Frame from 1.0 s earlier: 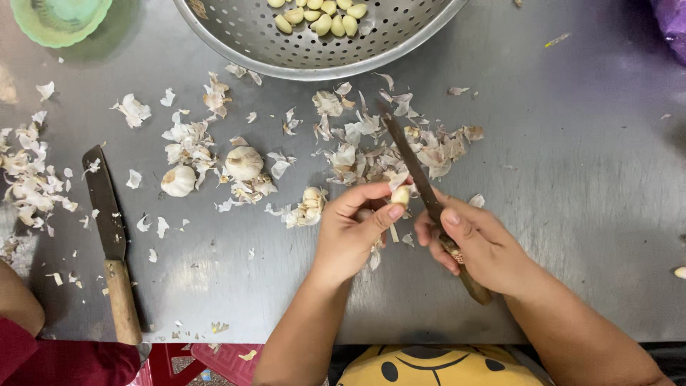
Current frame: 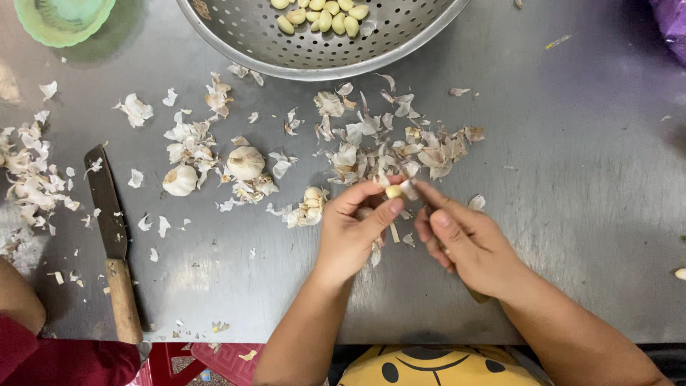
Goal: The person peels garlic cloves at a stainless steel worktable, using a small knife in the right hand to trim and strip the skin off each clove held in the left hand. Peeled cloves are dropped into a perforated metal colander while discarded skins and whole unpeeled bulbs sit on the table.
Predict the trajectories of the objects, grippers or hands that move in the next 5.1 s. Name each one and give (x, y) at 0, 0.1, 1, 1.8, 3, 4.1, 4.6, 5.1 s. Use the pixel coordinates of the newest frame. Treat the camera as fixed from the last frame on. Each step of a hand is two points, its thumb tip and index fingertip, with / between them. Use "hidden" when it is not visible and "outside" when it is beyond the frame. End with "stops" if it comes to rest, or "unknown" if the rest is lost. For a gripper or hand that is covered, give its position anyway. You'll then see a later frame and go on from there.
dark-bladed knife with worn handle: (431, 206) (450, 188) (424, 211) (444, 194) (430, 213) (416, 220) (439, 196) (445, 188)
pale yellow peeled garlic clove: (393, 192) (394, 197) (393, 193) (395, 207) (396, 199) (392, 197) (390, 196) (345, 83)
small cluster of unpeeled garlic cloves: hidden (372, 243) (372, 233) (370, 244) (370, 239) (367, 237) (365, 237) (343, 167)
left hand: (397, 204)/(398, 181) (391, 205)/(397, 183) (389, 201)/(384, 191) (383, 209)/(400, 185) (388, 206)/(392, 184) (384, 204)/(385, 184) (384, 206)/(390, 176) (339, 115)/(317, 83)
right hand: (439, 221)/(418, 189) (454, 190)/(427, 186) (440, 221)/(409, 186) (459, 198)/(421, 220) (433, 225)/(410, 183) (431, 239)/(410, 185) (455, 204)/(431, 169) (456, 192)/(439, 151)

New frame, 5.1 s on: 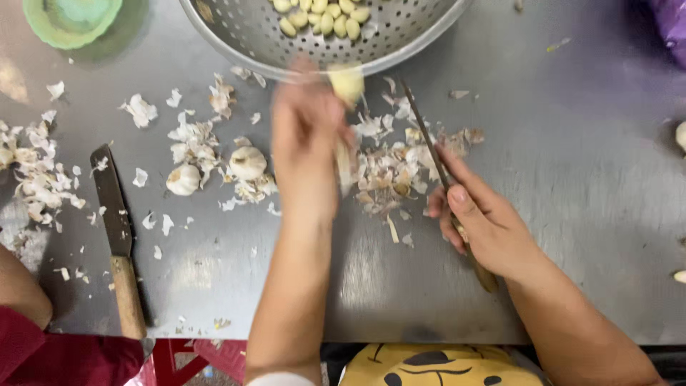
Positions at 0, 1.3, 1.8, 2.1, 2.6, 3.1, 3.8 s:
dark-bladed knife with worn handle: (446, 188) (421, 218) (419, 219) (430, 209) (456, 212) (431, 205) (424, 216)
small cluster of unpeeled garlic cloves: (344, 166) (404, 191) (404, 192) (408, 196) (413, 211) (388, 195) (381, 204)
left hand: (340, 115)/(318, 83) (400, 209)/(396, 180) (397, 216)/(392, 181) (407, 213)/(398, 188) (414, 222)/(418, 194) (401, 201)/(393, 189) (405, 206)/(389, 200)
right hand: (456, 193)/(440, 151) (436, 233)/(420, 175) (424, 233)/(415, 179) (436, 227)/(417, 179) (482, 197)/(458, 257) (439, 226)/(438, 167) (427, 232)/(418, 181)

